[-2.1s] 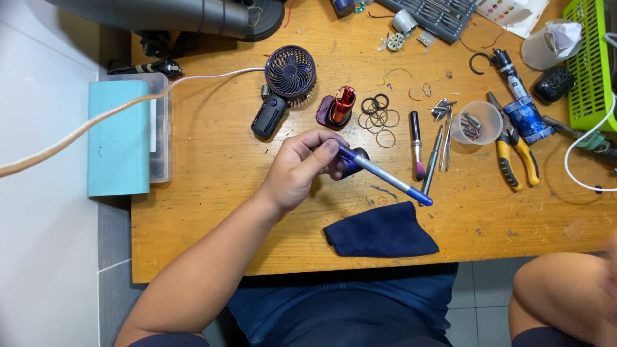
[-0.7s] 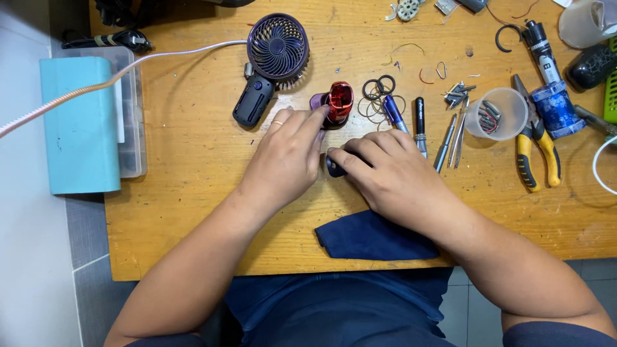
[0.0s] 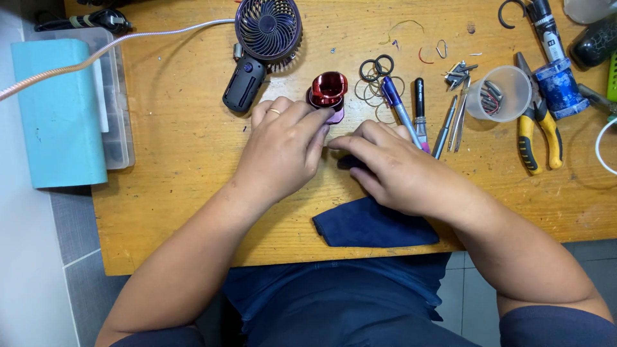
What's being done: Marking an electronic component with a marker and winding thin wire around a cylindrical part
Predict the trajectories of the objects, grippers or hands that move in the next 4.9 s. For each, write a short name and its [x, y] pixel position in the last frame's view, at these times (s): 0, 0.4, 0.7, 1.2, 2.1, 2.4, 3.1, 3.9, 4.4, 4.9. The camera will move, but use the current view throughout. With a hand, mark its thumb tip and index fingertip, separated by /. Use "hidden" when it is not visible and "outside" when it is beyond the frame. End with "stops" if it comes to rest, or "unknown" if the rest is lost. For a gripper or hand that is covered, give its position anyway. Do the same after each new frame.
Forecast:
blue and silver marker: [402, 115] [402, 115] [402, 115] [402, 115] [402, 115] [402, 115] [402, 115] [402, 115] [418, 83] [429, 73]
dark curved cover panel: [351, 161] [363, 144] [357, 148] [368, 119] [361, 106] [361, 107] [359, 118] hidden hidden hidden
red and black cylindrical housing: [329, 91] [329, 94] [329, 94] [329, 94] [342, 103] [344, 105] [346, 117] [342, 125] stops
dark purple stand: [329, 111] [327, 116] [327, 116] [327, 116] [337, 126] [343, 131] [333, 129] [347, 140] [348, 141] [348, 146]
pink-bristled brush with black handle: [420, 116] [420, 116] [420, 116] [420, 116] [420, 116] [420, 116] [420, 116] [420, 116] [420, 116] [441, 77]
left hand: [325, 130]/[331, 115] [319, 114]/[308, 57] [318, 112]/[312, 61] [323, 116]/[316, 66] [334, 127]/[338, 79] [338, 128]/[335, 86] [336, 140]/[340, 96] [344, 142]/[345, 104] [346, 143]/[343, 110] [348, 141]/[346, 110]
right hand: [353, 173]/[330, 146] [353, 157]/[354, 121] [352, 163]/[348, 127] [376, 121]/[381, 96] [362, 112]/[369, 89] [351, 124]/[369, 87] [343, 141]/[354, 99] [399, 91]/[405, 69] [427, 106]/[424, 96] [393, 109]/[409, 106]

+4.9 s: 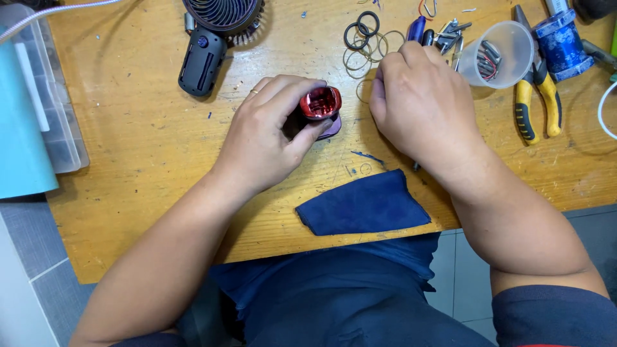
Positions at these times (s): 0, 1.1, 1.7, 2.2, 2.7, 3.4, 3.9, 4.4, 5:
blue and silver marker: [415, 34] [403, 69] stops
dark curved cover panel: hidden [310, 112] [311, 113] [320, 136] [321, 137] [302, 107] [315, 123] [293, 139] [275, 95]
red and black cylindrical housing: [319, 104] [312, 107] [312, 108] [324, 128] [324, 130] [305, 102] [318, 119] [299, 133] [279, 91]
dark purple stand: [326, 127] [301, 151] [299, 151] [300, 152] [299, 151] [286, 154] [299, 164] [281, 182] [271, 150]
thin yellow rubber band: [365, 91] [353, 97] [355, 88] [337, 118] [339, 127] [315, 110] [323, 122] [304, 150] [283, 102]
pink-bristled brush with black handle: [428, 39] [405, 73] stops
left hand: [327, 120]/[322, 85] [317, 119]/[327, 109] [317, 124]/[323, 103] [327, 148]/[317, 112] [328, 149]/[327, 99] [306, 121]/[305, 79] [322, 139]/[322, 99] [284, 151]/[299, 90] [273, 105]/[280, 63]
right hand: [377, 79]/[394, 75] [374, 112]/[349, 117] [359, 117]/[378, 27] [333, 140]/[346, 68] [339, 148]/[346, 78] [353, 131]/[349, 120] [344, 134]/[345, 131] [361, 158]/[370, 175] [363, 120]/[392, 151]

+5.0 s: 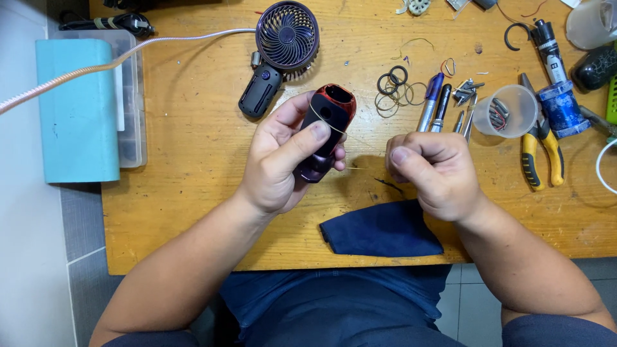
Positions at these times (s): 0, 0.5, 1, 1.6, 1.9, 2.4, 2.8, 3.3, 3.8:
dark curved cover panel: [323, 123] [350, 149] [340, 138] [339, 154] [347, 173] [360, 214] [347, 179] [346, 152] [346, 168]
red and black cylindrical housing: [327, 120] [353, 147] [343, 135] [344, 151] [353, 170] [361, 211] [350, 174] [350, 150] [352, 166]
dark purple stand: [312, 167] [333, 184] [327, 176] [319, 190] [322, 206] [333, 209] [327, 182] [329, 189] [323, 203]
thin yellow rubber band: [332, 128] [377, 144] [349, 134] [345, 156] [351, 173] [373, 212] [366, 168] [359, 153] [354, 171]
left hand: [322, 130]/[329, 99] [359, 156]/[357, 131] [348, 144]/[344, 121] [338, 159]/[349, 133] [347, 182]/[363, 157] [365, 228]/[369, 204] [360, 187]/[362, 161] [353, 159]/[356, 138] [345, 176]/[358, 146]
right hand: [392, 151]/[414, 179] [416, 166]/[405, 175] [387, 172]/[406, 192] [391, 164]/[404, 184] [393, 165]/[407, 183] [376, 178]/[385, 201] [376, 179]/[370, 181] [372, 175]/[365, 179] [402, 181]/[400, 183]

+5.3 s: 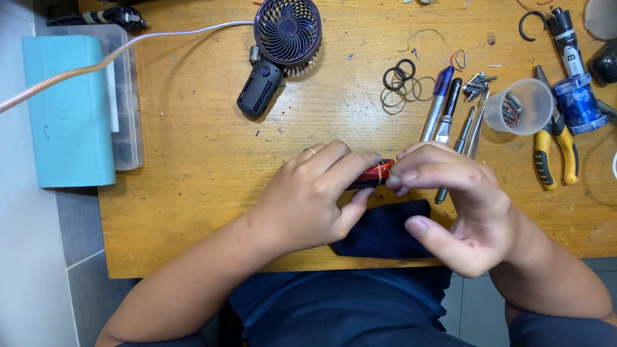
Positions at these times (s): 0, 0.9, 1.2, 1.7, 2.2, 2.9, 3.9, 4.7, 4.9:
dark curved cover panel: [364, 184] [351, 163] [348, 143] [345, 139] [355, 154] [341, 155] [360, 215] hidden hidden
red and black cylindrical housing: [369, 174] [357, 153] [351, 140] [348, 136] [359, 152] [347, 151] [375, 206] [380, 163] [370, 171]
dark purple stand: hidden [328, 178] [335, 183] [330, 178] [334, 186] [318, 187] [327, 208] [332, 184] [333, 179]
thin yellow rubber band: [380, 173] [364, 150] [357, 140] [355, 140] [368, 152] [352, 154] [369, 206] [381, 160] [382, 171]
left hand: [365, 193]/[375, 162] [365, 166]/[365, 126] [356, 153]/[356, 113] [346, 144]/[340, 127] [357, 157]/[362, 137] [340, 160]/[349, 131] [373, 221]/[375, 187] [371, 181]/[376, 149] [368, 193]/[369, 142]
right hand: [413, 220]/[412, 182] [387, 191]/[393, 196] [381, 202]/[381, 195] [378, 220]/[375, 203] [376, 246]/[391, 227] [393, 216]/[435, 222] [503, 151]/[411, 175] [386, 174]/[376, 151] [388, 183]/[377, 157]

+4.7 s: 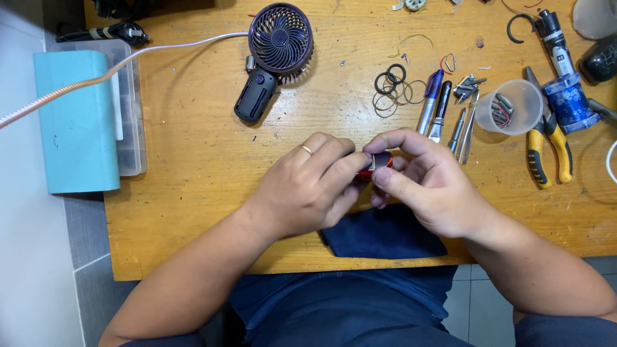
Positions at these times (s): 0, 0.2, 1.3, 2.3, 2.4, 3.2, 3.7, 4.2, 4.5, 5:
red and black cylindrical housing: [371, 165] [361, 173] [341, 148] [339, 141] [342, 142] [338, 144] [345, 154] [345, 148] [344, 150] [334, 143]
dark purple stand: [325, 187] [326, 182] [315, 174] [313, 167] [315, 168] [308, 167] [315, 178] [316, 172] [316, 171] [306, 160]
thin yellow rubber band: [372, 162] [374, 173] [351, 144] [348, 137] [350, 138] [346, 140] [355, 152] [355, 147] [353, 150] [339, 141]
left hand: [363, 183]/[366, 152] [360, 195]/[359, 145] [354, 161]/[343, 114] [354, 155]/[340, 107] [357, 158]/[342, 110] [354, 163]/[326, 124] [360, 171]/[340, 133] [360, 165]/[340, 129] [358, 166]/[337, 128] [353, 161]/[337, 119]
right hand: [377, 176]/[369, 153] [380, 185]/[369, 159] [393, 197]/[375, 173] [382, 216]/[382, 212] [385, 221]/[387, 213] [375, 213]/[379, 199] [374, 180]/[370, 170] [369, 198]/[386, 202] [372, 178]/[371, 172] [416, 118]/[415, 105]

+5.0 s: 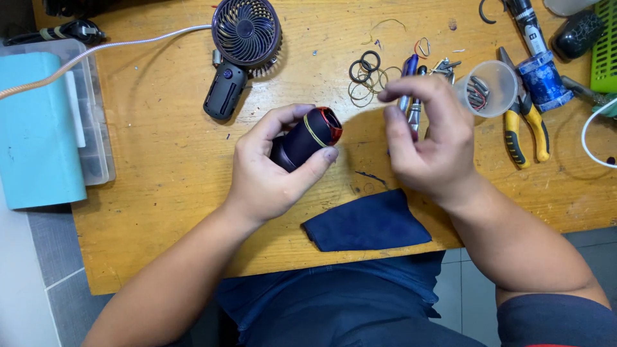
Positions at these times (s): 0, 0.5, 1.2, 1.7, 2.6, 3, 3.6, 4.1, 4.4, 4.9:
blue and silver marker: [408, 79] [399, 119] [413, 93] stops
dark curved cover panel: hidden [308, 132] [328, 140] [327, 132] hidden hidden [382, 130] [371, 143] [372, 149] [348, 159]
red and black cylindrical housing: [309, 136] [303, 119] [320, 132] [313, 125] [368, 125] [374, 130] [368, 125] [372, 144] [372, 149] [352, 161]
dark purple stand: [281, 155] [307, 162] [336, 172] [349, 143] [337, 151] [336, 150] [314, 136] [332, 145] [332, 151] [321, 169]
thin yellow rubber band: [314, 133] [307, 116] [319, 126] [308, 132] [371, 123] [382, 127] [366, 126] [352, 144] [352, 148] hidden
thin yellow rubber band: [391, 77] [391, 77] [391, 80] [378, 110] hidden hidden [413, 92] [392, 111] [393, 117] [381, 128]
left hand: [331, 153]/[311, 110] [292, 116]/[316, 114] [313, 146]/[316, 94] [321, 148]/[317, 98] [351, 180]/[338, 119] [351, 180]/[337, 117] [320, 159]/[315, 107] [341, 174]/[335, 119] [345, 181]/[342, 123] [341, 188]/[345, 122]
right hand: [391, 105]/[388, 91] [395, 88]/[401, 75] [392, 88]/[405, 84] [391, 102]/[388, 107] [369, 151]/[372, 102] [366, 159]/[385, 105] [368, 151]/[386, 97] [368, 161]/[367, 126] [366, 168]/[367, 130] [334, 184]/[358, 122]

